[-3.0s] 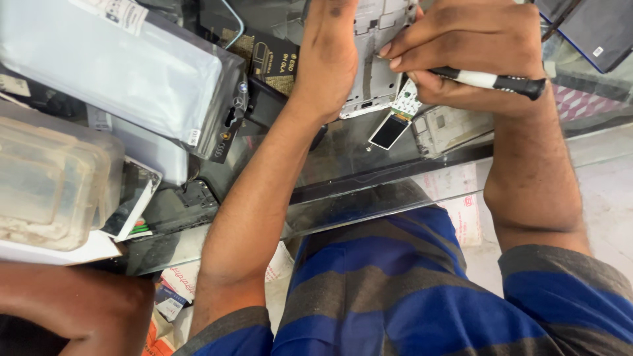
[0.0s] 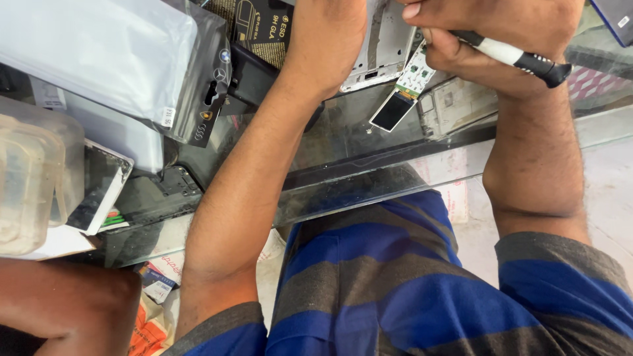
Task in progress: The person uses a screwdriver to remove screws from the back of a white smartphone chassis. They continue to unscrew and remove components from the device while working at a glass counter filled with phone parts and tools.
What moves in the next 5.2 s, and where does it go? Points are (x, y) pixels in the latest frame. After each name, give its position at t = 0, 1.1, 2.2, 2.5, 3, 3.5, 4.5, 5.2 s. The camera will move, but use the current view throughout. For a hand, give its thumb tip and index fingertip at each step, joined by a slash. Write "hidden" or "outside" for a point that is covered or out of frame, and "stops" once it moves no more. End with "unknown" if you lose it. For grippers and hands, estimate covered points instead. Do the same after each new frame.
white smartphone chassis: (382, 25) (379, 28) outside (386, 55) outside (402, 29) (357, 254) (390, 187)
black and white screwdriver: (493, 48) (499, 55) (463, 47) (447, 75) (413, 134) (451, 232) (442, 218) (459, 213)
left hand: outside outside outside outside outside outside (309, 267)/(381, 212) (370, 191)/(386, 155)
right hand: (416, 23)/(414, 9) (431, 18)/(426, 5) (414, 23)/(402, 21) outside (366, 94)/(348, 89) (418, 241)/(455, 175) (403, 213)/(411, 186) (424, 196)/(426, 180)

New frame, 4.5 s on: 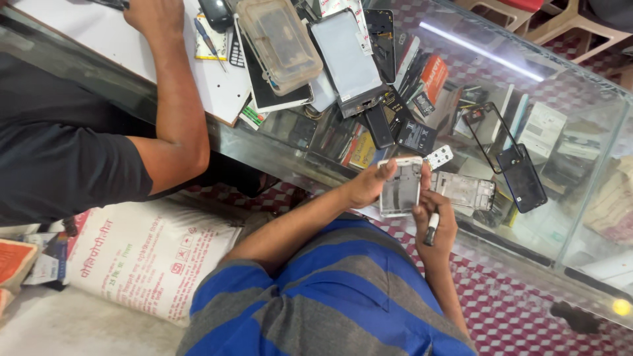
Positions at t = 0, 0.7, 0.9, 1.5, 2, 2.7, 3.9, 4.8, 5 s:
white smartphone chassis: (403, 187) (411, 195) (407, 195) (419, 172) (421, 176) (420, 169) (400, 161) (417, 175) (418, 172)
black and white screwdriver: (433, 221) (443, 221) (439, 219) (473, 238) (436, 212) (431, 205) (402, 200) (417, 211) (439, 239)
left hand: (391, 163)/(425, 175) (407, 184)/(417, 181) (406, 182)/(417, 182) (400, 158)/(411, 161) (400, 181)/(415, 168) (404, 172)/(419, 160) (387, 156)/(404, 149) (407, 165)/(422, 162) (404, 157)/(418, 160)
right hand: (416, 206)/(427, 194) (433, 200)/(435, 196) (430, 196)/(433, 192) (481, 222)/(491, 206) (437, 201)/(444, 181) (421, 191)/(428, 181) (396, 186)/(399, 177) (414, 196)/(418, 186) (436, 224)/(437, 206)

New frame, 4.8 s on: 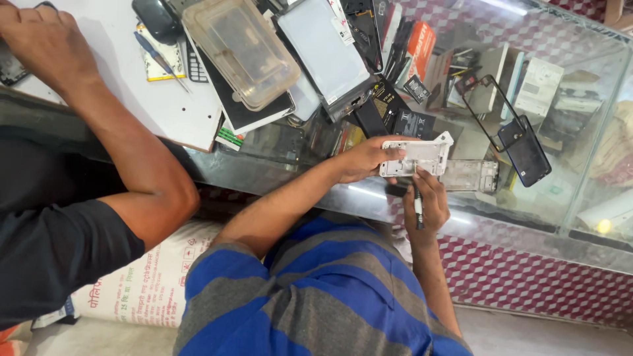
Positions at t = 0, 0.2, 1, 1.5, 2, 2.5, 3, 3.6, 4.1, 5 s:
white smartphone chassis: (413, 158) (415, 154) (415, 157) (416, 160) (417, 155) (425, 151) (414, 152) (422, 149) (428, 150) (489, 148)
black and white screwdriver: (417, 201) (443, 231) hidden hidden (384, 253) (421, 286) (415, 303) (407, 302) (431, 300) (540, 228)
left hand: (403, 149)/(418, 143) (398, 141)/(413, 141) (402, 144)/(417, 144) (406, 149)/(419, 148) (402, 145)/(411, 141) (415, 138)/(426, 140) (407, 133)/(414, 139) (415, 127)/(417, 135) (418, 131)/(421, 138) (480, 128)/(475, 128)
right hand: (412, 184)/(417, 174) (439, 215)/(439, 194) (390, 241)/(388, 239) (383, 244)/(383, 245) (379, 241)/(383, 244) (429, 266)/(430, 265) (441, 282)/(435, 280) (429, 287)/(425, 285) (446, 279)/(438, 278) (555, 236)/(530, 207)

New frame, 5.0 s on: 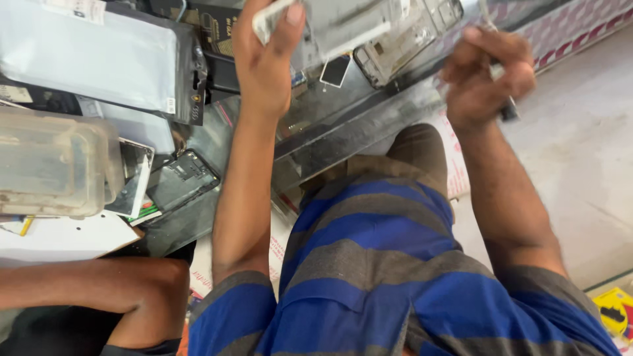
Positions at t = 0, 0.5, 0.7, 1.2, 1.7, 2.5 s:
white smartphone chassis: (336, 20) outside outside outside outside outside
black and white screwdriver: (497, 71) outside outside outside outside outside
left hand: (290, 16)/(292, 8) outside outside outside outside outside
right hand: (524, 75)/(473, 36) outside outside outside outside outside

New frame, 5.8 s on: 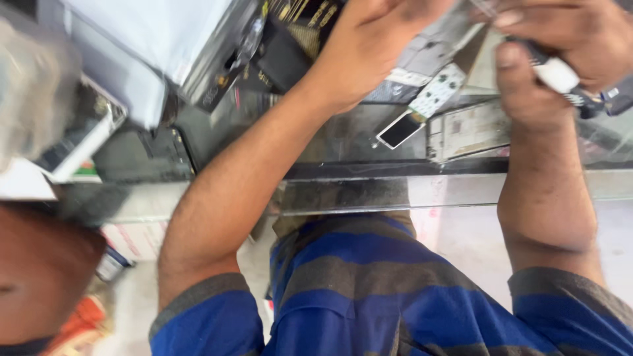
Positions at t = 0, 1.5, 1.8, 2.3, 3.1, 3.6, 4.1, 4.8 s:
white smartphone chassis: (440, 35) outside outside outside outside outside outside outside
black and white screwdriver: (549, 67) (572, 64) (569, 64) (576, 59) (594, 57) (598, 41) (581, 48) (592, 24)
left hand: (436, 2)/(443, 17) outside outside outside outside outside outside outside
right hand: (506, 26)/(510, 14) (505, 35)/(510, 34) (504, 32)/(508, 29) (497, 38)/(506, 29) (541, 40)/outside (542, 46)/outside (531, 6)/outside outside

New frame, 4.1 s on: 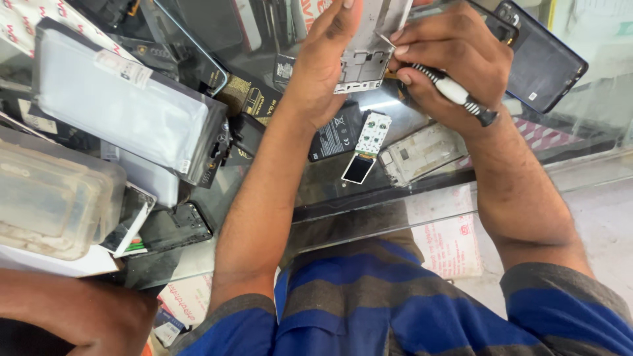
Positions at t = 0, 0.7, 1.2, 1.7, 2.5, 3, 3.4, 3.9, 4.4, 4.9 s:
white smartphone chassis: (374, 25) outside outside (388, 5) (392, 8) (387, 10) (393, 2) (387, 9) stops
black and white screwdriver: (445, 85) (454, 63) (454, 67) (448, 84) (478, 56) (474, 58) (468, 64) (461, 65) (466, 61) (455, 74)
left hand: (342, 3)/outside outside outside outside/(403, 0) outside/(362, 42) outside/(362, 32) outside outside/(376, 14) outside/(351, 34) outside/(348, 32)
right hand: (397, 68)/(407, 51) (396, 46)/(403, 30) (407, 40)/(410, 29) (411, 43)/(416, 43) (418, 33)/(424, 35) (424, 27)/(427, 31) (427, 29)/(426, 34) (426, 25)/(425, 31) (428, 34)/(426, 41) (417, 38)/(421, 41)

